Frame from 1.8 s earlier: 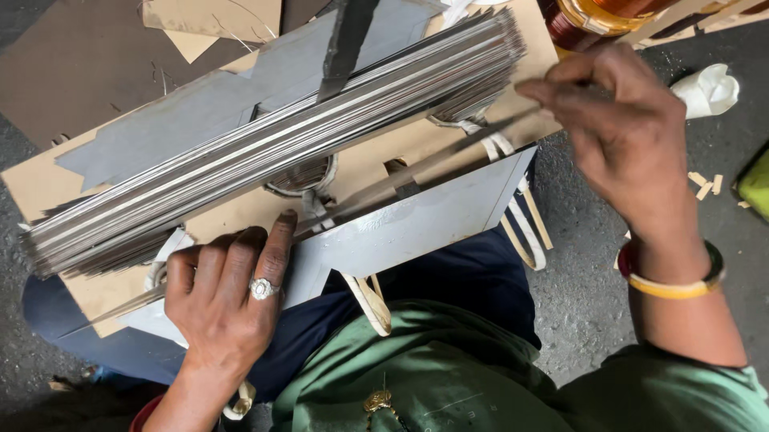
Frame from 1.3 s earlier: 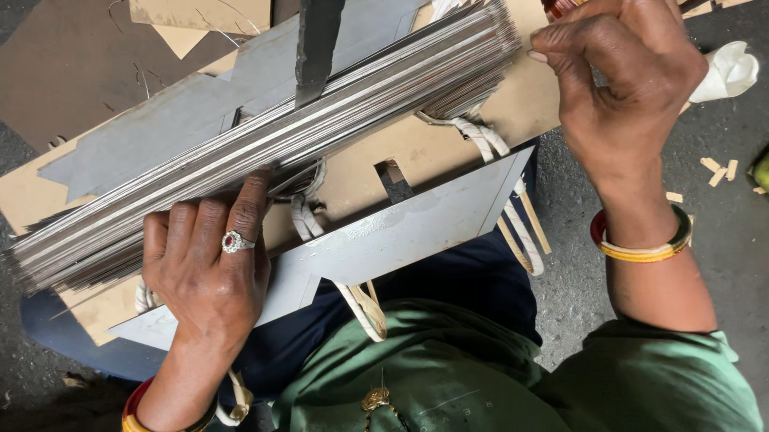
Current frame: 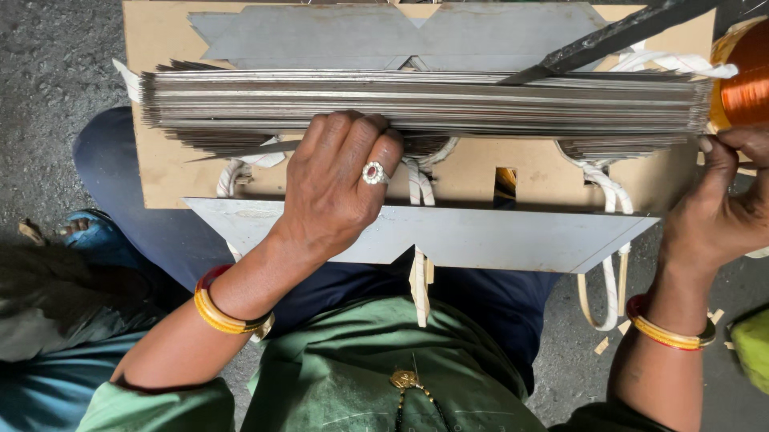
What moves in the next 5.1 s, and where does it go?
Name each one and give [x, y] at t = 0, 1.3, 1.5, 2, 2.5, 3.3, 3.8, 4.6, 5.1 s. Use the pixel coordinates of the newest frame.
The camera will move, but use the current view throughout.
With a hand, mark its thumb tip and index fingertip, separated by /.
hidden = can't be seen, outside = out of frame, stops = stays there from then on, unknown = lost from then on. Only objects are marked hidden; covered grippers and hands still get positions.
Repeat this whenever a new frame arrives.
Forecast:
thin notched steel lamination sheet: [445, 136] [409, 130] [407, 127] [405, 128] hidden hidden hidden hidden hidden
thin notched steel lamination sheet: [418, 230] [418, 230] [418, 230] [418, 230] [418, 230] [401, 233] [371, 206] [355, 135] [348, 135]
left hand: [389, 156]/[393, 137] [263, 148]/[270, 129] [260, 148]/[267, 141] [252, 159]/[254, 141] [282, 173]/[275, 148] [385, 279]/[361, 215] [160, 191]/[142, 173] [115, 133]/[94, 121] [110, 118]/[86, 112]
right hand: [708, 162]/[709, 157] [662, 181]/[644, 152] [655, 189]/[631, 153] [641, 187]/[607, 147] [589, 186]/[578, 169] [424, 258]/[440, 217] [456, 228]/[464, 214] [419, 149]/[422, 140] [426, 148]/[412, 124]

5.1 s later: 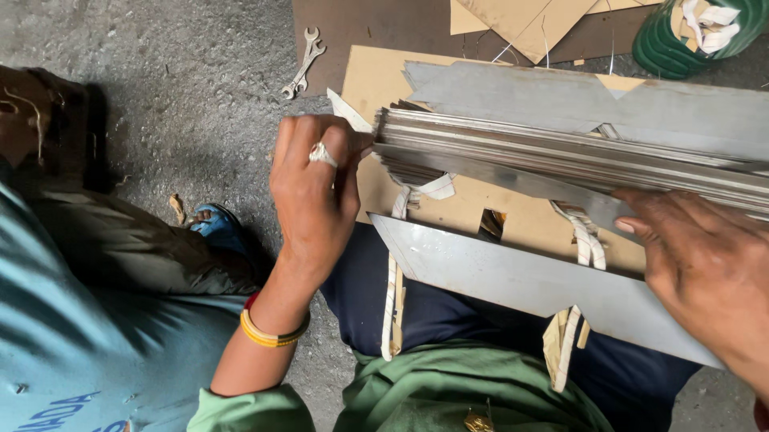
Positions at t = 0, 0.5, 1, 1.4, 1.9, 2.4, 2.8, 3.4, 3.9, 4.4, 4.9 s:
thin notched steel lamination sheet: [571, 198] [567, 206] [563, 200] [569, 191] [576, 190] [616, 198] [612, 196] stops
left hand: [361, 148]/[356, 142] [379, 161]/[371, 163] [380, 167]/[376, 168] [380, 168]/[373, 168] [380, 164]/[371, 168] [398, 164]/[399, 163] [394, 171]/[396, 171] [400, 175]/[409, 163] [412, 180]/[423, 166] [420, 180]/[422, 173] [426, 181]/[435, 167]
right hand: [635, 222]/[625, 196] [620, 234]/[619, 217] [615, 244]/[614, 226] [638, 236]/[638, 220] [652, 224]/[627, 205] [703, 212]/[707, 210] [698, 218]/[713, 226] [722, 216]/[733, 230] [704, 217]/[721, 232] [716, 218]/[717, 228] [725, 218]/[720, 227]

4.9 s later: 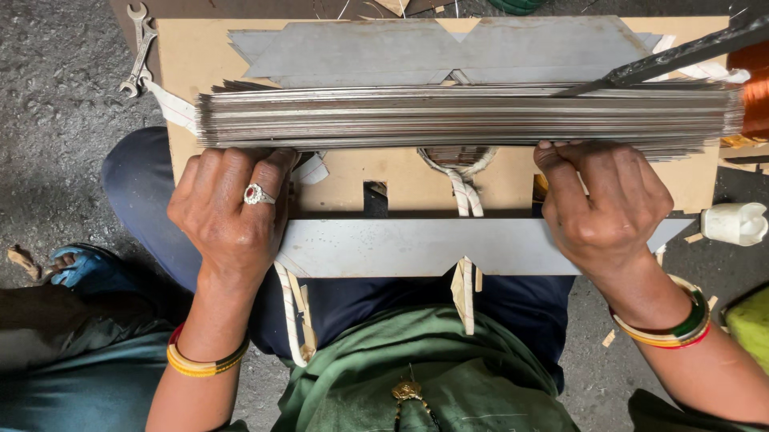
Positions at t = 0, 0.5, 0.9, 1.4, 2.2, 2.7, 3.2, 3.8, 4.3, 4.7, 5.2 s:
dark metal knife with wrapped handle: [655, 65] [655, 65] [655, 65] [655, 65] [707, 50] [682, 255] [558, 228] [645, 227] [611, 130] [588, 214] [594, 203]
left hand: [282, 164]/[283, 147] [283, 142]/[280, 137] [280, 146]/[284, 138] [301, 157]/[293, 140] [456, 142]/[458, 133] [466, 129]/[467, 117] [463, 130]/[465, 119] [459, 137]/[459, 131] [460, 138]/[460, 132] [461, 146]/[466, 133] [463, 161]/[471, 153]
right hand: [554, 141]/[552, 149] [552, 132]/[553, 139] [565, 146]/[556, 150] [567, 150]/[567, 136] [672, 76]/[717, 24] [724, 233]/[694, 214] [644, 276]/[611, 244] [689, 248]/[643, 228] [636, 137]/[658, 117] [609, 230]/[645, 211] [628, 198]/[651, 202]

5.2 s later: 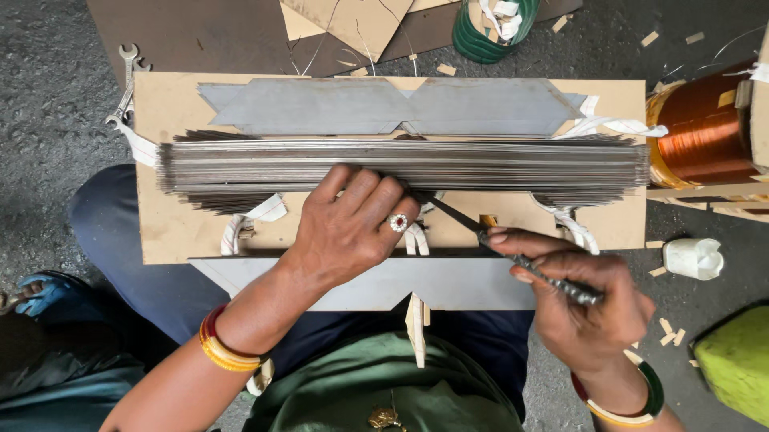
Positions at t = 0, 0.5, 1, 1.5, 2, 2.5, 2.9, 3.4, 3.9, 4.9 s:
dark metal knife with wrapped handle: [511, 252] [696, 188] [524, 134] [553, 160] stops
left hand: [399, 210]/[404, 203] [403, 219]/[414, 206] [277, 239]/[293, 198] [273, 234]/[281, 206] [272, 224]/[276, 215] [277, 213]/[281, 207] [278, 211]/[283, 202] [277, 210]/[284, 203] [306, 249]/[309, 221] [378, 306]/[379, 287]
right hand: [533, 250]/[551, 255] [726, 212]/outside [548, 138]/[573, 115] [557, 209]/[557, 204] [579, 222]/[553, 207] [578, 220]/[561, 214] [571, 222]/[553, 211] [574, 221]/[565, 222] [521, 240]/[521, 232] [424, 313]/[445, 291]

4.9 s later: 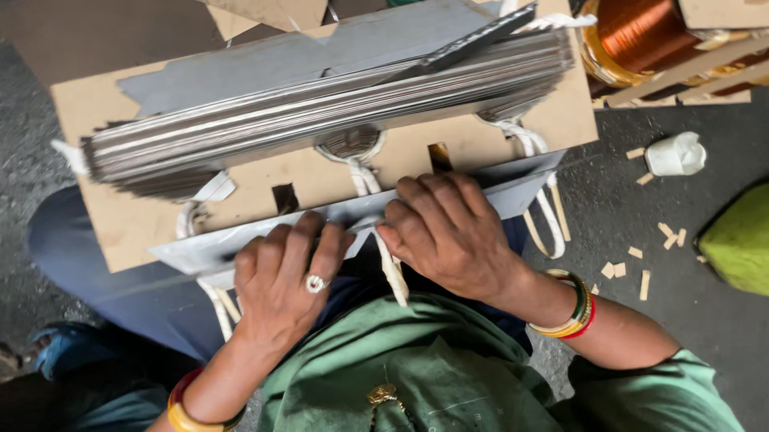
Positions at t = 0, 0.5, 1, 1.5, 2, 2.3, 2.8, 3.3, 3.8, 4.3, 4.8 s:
dark metal knife with wrapped handle: [463, 47] [463, 47] [463, 47] [463, 47] [463, 47] [463, 47] [463, 47] [463, 47] [463, 47] [463, 47] [463, 10]
thin notched steel lamination sheet: [367, 212] [381, 163] [379, 133] [378, 135] [383, 129] [388, 126] [395, 129] [359, 126] [356, 129] [349, 126] hidden
left hand: [343, 238]/[333, 213] [348, 184]/[364, 153] [355, 134]/[368, 104] [352, 138]/[366, 117] [354, 135]/[375, 105] [357, 140]/[373, 115] [366, 138]/[381, 113] [321, 140]/[322, 123] [333, 138]/[325, 126] [327, 132]/[320, 119] [310, 123]/[304, 103]
right hand: [383, 228]/[396, 199] [587, 95]/[577, 93] [604, 82]/[591, 74] [609, 79]/[596, 76] [622, 84]/[608, 88] [624, 81]/[612, 86] [627, 76]/[617, 76] [596, 95]/[582, 79] [594, 101]/[586, 92] [596, 82]/[587, 70] [464, 7]/outside

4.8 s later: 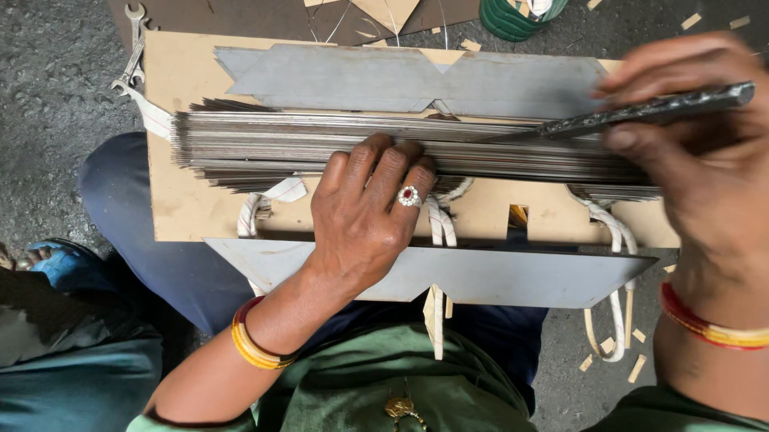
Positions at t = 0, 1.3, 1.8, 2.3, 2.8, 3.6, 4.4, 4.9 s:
dark metal knife with wrapped handle: [619, 115] [552, 254] [720, 153] [597, 134] stops
left hand: [418, 179]/[422, 161] [422, 182]/[424, 166] [417, 180]/[423, 173] [303, 190]/[311, 188] [280, 197]/[291, 189] [280, 190]/[291, 185] [414, 314]/[393, 261] [383, 304]/[400, 276]
right hand: [627, 119]/[646, 100] [555, 242]/[552, 238] [693, 164]/[708, 157] [646, 206]/[636, 192] [629, 219]/[616, 210] [614, 212]/[599, 200] [446, 311]/[461, 253] [472, 295]/[509, 282]

